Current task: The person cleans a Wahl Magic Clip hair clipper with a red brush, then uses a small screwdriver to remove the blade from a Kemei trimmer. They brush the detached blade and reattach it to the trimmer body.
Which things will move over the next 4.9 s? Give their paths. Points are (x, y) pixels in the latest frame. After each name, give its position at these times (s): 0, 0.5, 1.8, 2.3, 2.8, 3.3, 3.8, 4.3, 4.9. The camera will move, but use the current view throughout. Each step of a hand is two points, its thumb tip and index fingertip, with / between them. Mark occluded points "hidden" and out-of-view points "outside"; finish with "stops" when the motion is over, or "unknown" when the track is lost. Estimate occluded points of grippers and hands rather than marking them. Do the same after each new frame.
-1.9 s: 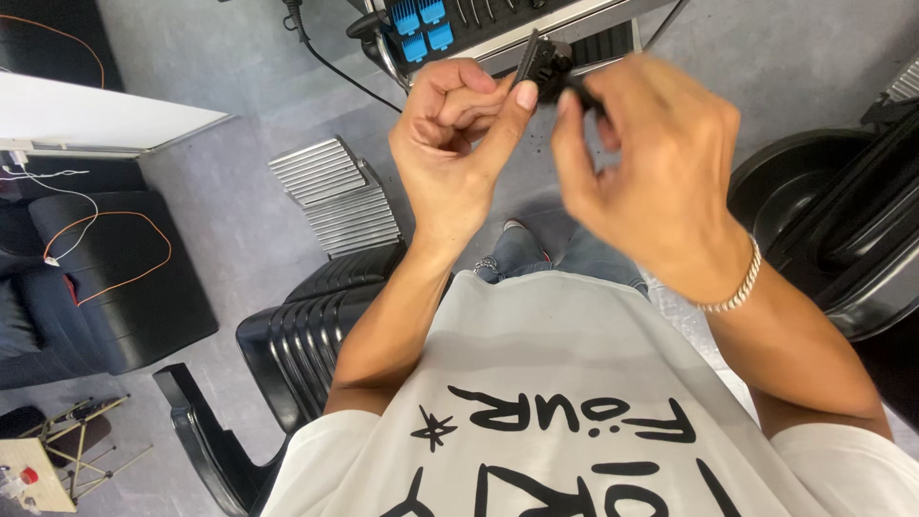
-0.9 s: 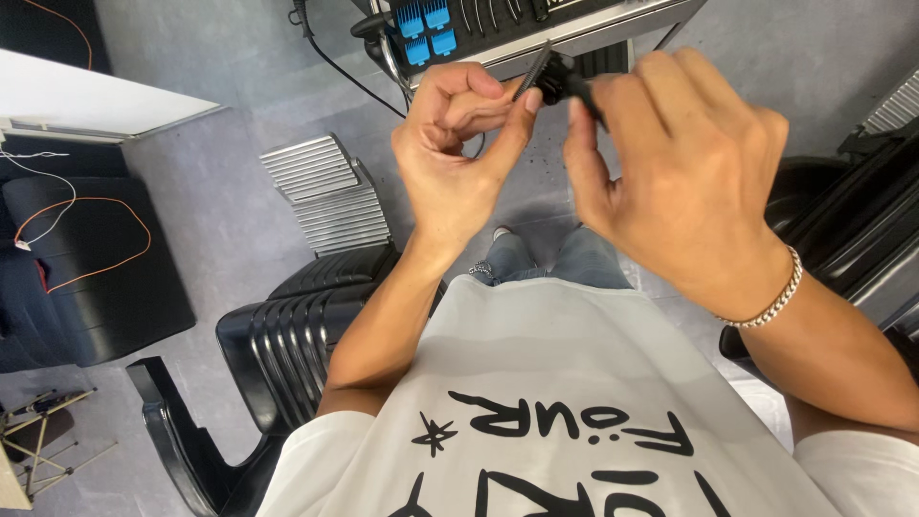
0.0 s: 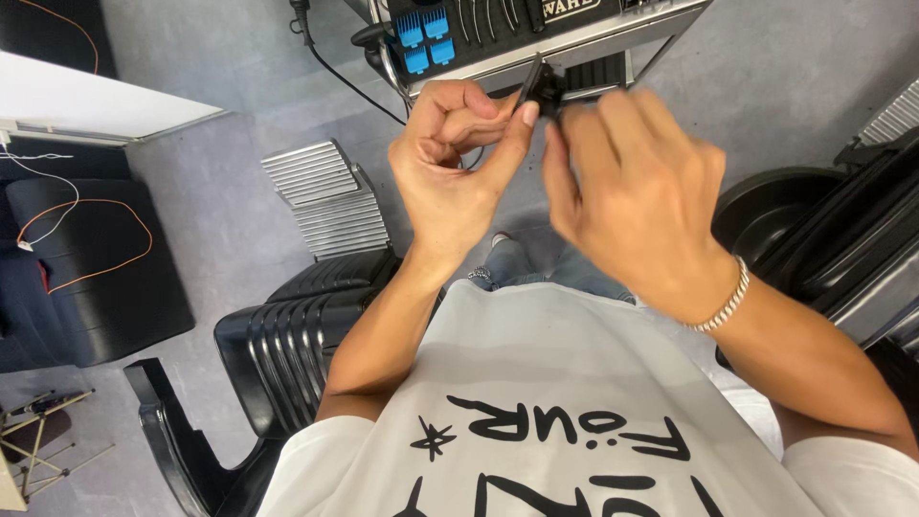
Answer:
black detachable trimmer blade: (538, 86) (540, 90) (535, 95) (525, 85) (530, 80) (524, 81) (531, 83) (530, 87) (528, 106)
small black cleaning brush: (560, 126) (563, 127) (557, 107) (576, 98) (556, 117) (583, 104) (553, 115) (546, 110) (612, 89)
left hand: (525, 117)/(490, 105) (522, 121)/(489, 110) (520, 123)/(486, 119) (510, 115)/(472, 109) (516, 110)/(482, 102) (510, 107)/(475, 109) (515, 115)/(477, 104) (520, 118)/(482, 112) (518, 127)/(460, 102)
right hand: (564, 128)/(587, 138) (568, 123)/(590, 133) (561, 129)/(590, 141) (572, 113)/(603, 133) (567, 130)/(593, 144) (581, 123)/(614, 145) (574, 122)/(593, 132) (556, 124)/(579, 130) (615, 99)/(612, 105)

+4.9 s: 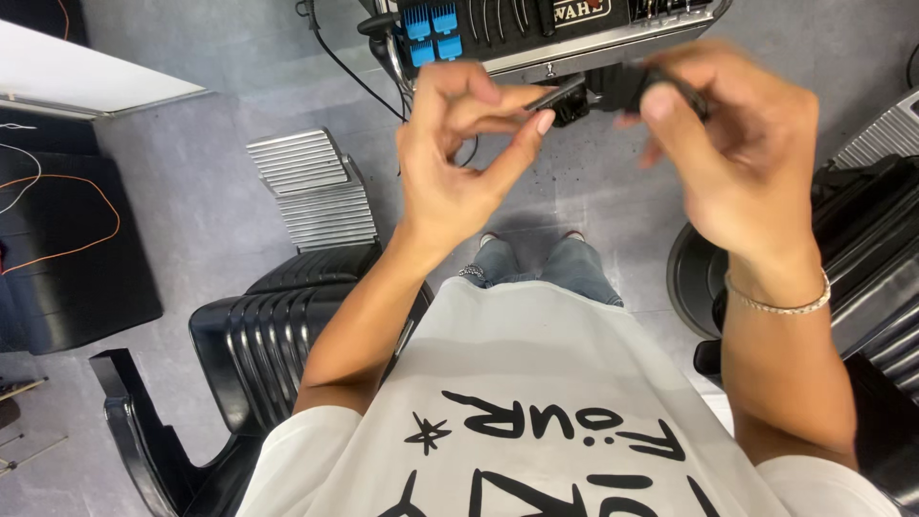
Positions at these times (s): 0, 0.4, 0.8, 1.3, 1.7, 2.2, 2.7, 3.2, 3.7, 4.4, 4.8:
black detachable trimmer blade: (563, 99) (573, 132) (542, 145) (509, 123) (491, 93) (521, 82) (519, 90) (600, 49) (601, 35) stops
small black cleaning brush: (643, 89) (630, 149) (706, 111) (611, 114) (633, 141) (584, 138) (662, 166) (692, 160) (701, 142) (707, 132) (673, 166)
black trimmer body: (546, 17) (546, 17) (546, 17) (546, 17) (546, 17) (546, 17) (546, 17) (546, 17) (546, 17) (563, 25) (539, 167)
left hand: (544, 121)/(491, 91) (567, 155)/(545, 121) (560, 166)/(543, 141) (538, 149)/(521, 129) (512, 120)/(506, 104) (537, 125)/(519, 115) (505, 115)/(503, 108) (593, 68)/(586, 69) (563, 54)/(551, 60) (578, 40)/(554, 21) (557, 185)/(548, 141)
right hand: (646, 99)/(640, 106) (630, 158)/(612, 149) (696, 115)/(707, 114) (629, 137)/(659, 139) (616, 147)/(648, 157) (574, 150)/(605, 166) (661, 169)/(661, 162) (690, 164)/(691, 163) (699, 144)/(699, 142) (702, 132)/(701, 121) (659, 171)/(680, 153)

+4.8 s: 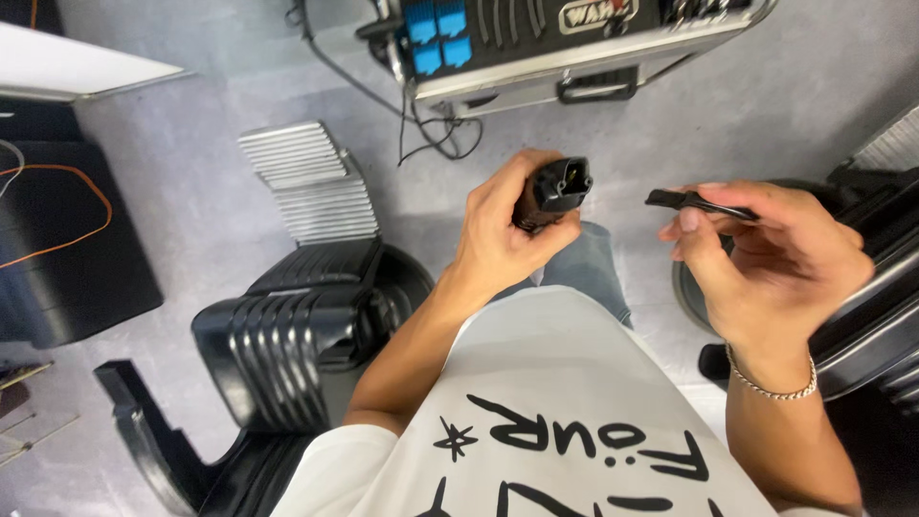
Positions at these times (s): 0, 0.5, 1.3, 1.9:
small black cleaning brush: (696, 203) (560, 309) (588, 257) (596, 216)
black trimmer body: (551, 194) (530, 239) (529, 228) (529, 227)
left hand: (570, 209)/(561, 164) (553, 254)/(535, 207) (553, 256)/(546, 206) (554, 260)/(539, 231)
right hand: (681, 207)/(705, 190) (575, 287)/(568, 285) (640, 255)/(611, 243) (630, 220)/(598, 220)

